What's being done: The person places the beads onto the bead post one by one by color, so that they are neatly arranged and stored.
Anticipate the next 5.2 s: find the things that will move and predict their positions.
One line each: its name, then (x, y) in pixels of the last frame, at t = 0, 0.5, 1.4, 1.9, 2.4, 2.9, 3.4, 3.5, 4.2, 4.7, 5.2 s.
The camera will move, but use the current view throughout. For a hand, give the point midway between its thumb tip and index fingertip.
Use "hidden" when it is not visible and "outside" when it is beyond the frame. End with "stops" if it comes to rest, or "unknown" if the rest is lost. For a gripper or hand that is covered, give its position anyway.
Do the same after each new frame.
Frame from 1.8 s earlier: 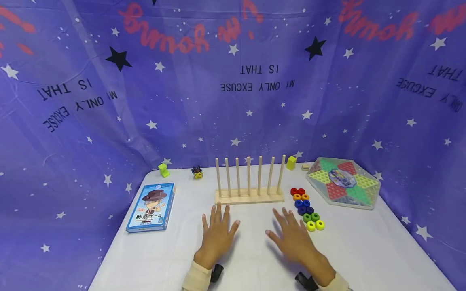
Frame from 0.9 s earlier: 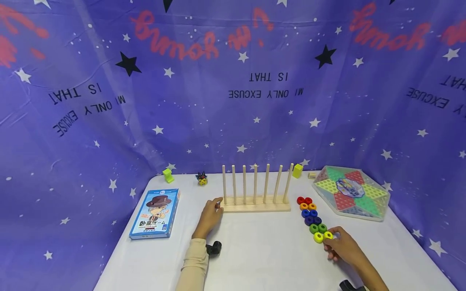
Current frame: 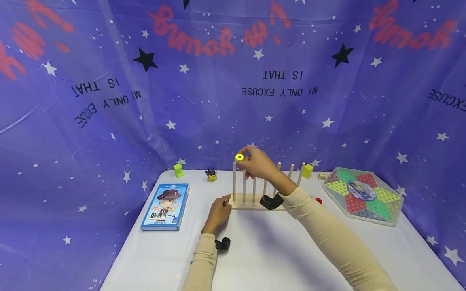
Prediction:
yellow bead: (240, 157) (234, 161) (235, 195) stops
yellow bead: (327, 236) (327, 236) (327, 236) (327, 236) (324, 234) (304, 177) (238, 153) (235, 156) (235, 192) stops
right hand: (237, 159) (231, 163) (310, 171) (332, 227) (324, 235) (301, 178) (237, 155) (234, 157) (247, 153) (325, 187) (330, 224)

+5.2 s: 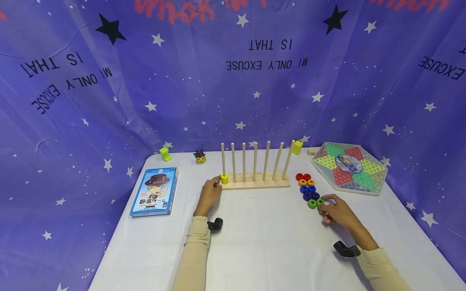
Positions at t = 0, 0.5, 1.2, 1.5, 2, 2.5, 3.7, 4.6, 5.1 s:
green bead: (320, 203) (324, 197) (286, 135) (244, 136) (231, 141) (234, 180) stops
green bead: (312, 204) (312, 204) (312, 204) hidden hidden hidden (310, 203) (295, 145) (247, 138)
right hand: (320, 202) (322, 198) (282, 136) (242, 137) (228, 142) (238, 139) (311, 205) (293, 149) (247, 141)

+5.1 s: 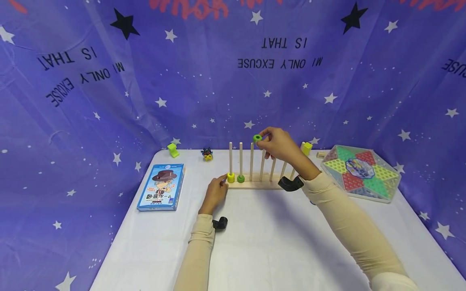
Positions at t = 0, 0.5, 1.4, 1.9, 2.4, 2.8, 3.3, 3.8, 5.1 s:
green bead: (257, 138) (252, 141) (242, 174) stops
purple bead: (323, 199) (323, 199) (323, 199) (323, 199) (323, 199) (327, 196) (321, 149) (259, 139) (251, 179)
right hand: (257, 141) (250, 143) (246, 141) (318, 157) (325, 202) (327, 198) (321, 150) (258, 141) (324, 168)

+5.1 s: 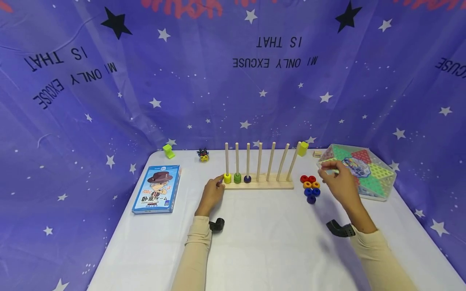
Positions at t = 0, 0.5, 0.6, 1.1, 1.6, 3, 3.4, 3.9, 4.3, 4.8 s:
purple bead: (311, 200) (311, 199) (311, 199) (316, 180) (303, 137) (248, 176) stops
blue bead: (316, 192) (316, 192) (316, 192) (316, 192) (316, 192) (316, 192) (316, 192) (317, 192) (316, 192) (320, 165)
right hand: (320, 168) (312, 200) (312, 200) (316, 181) (302, 138) (256, 138) (305, 146) (318, 192) (316, 194) (320, 164)

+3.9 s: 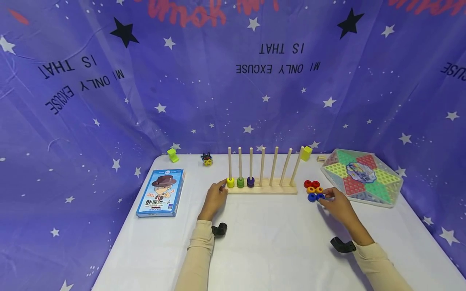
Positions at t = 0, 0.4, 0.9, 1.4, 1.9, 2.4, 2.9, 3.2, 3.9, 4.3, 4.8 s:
blue bead: (320, 196) (320, 197) (323, 170) (287, 138) (264, 146) (260, 184) stops
blue bead: (312, 197) (312, 197) (312, 197) (312, 197) (312, 197) (312, 197) (312, 197) (310, 198) (317, 172) (302, 136) (266, 144)
right hand: (322, 197) (320, 199) (323, 169) (286, 139) (261, 146) (281, 142) (316, 179) (312, 196) (317, 172) (302, 137) (266, 145)

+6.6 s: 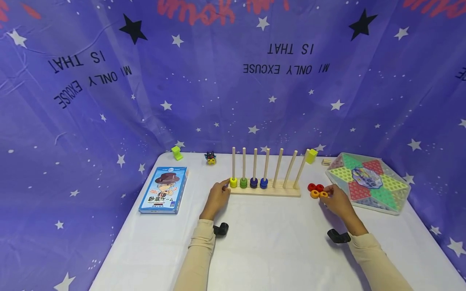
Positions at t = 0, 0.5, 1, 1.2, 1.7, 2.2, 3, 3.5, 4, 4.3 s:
orange bead: (324, 195) (329, 160) (292, 142) (285, 145) (272, 185) stops
orange bead: (315, 194) (315, 194) (315, 194) (315, 194) (315, 194) (315, 194) (316, 182) (311, 139) (282, 146) (277, 155)
right hand: (323, 196) (328, 160) (293, 142) (284, 146) (288, 146) (319, 175) (316, 182) (311, 140) (282, 146) (282, 148)

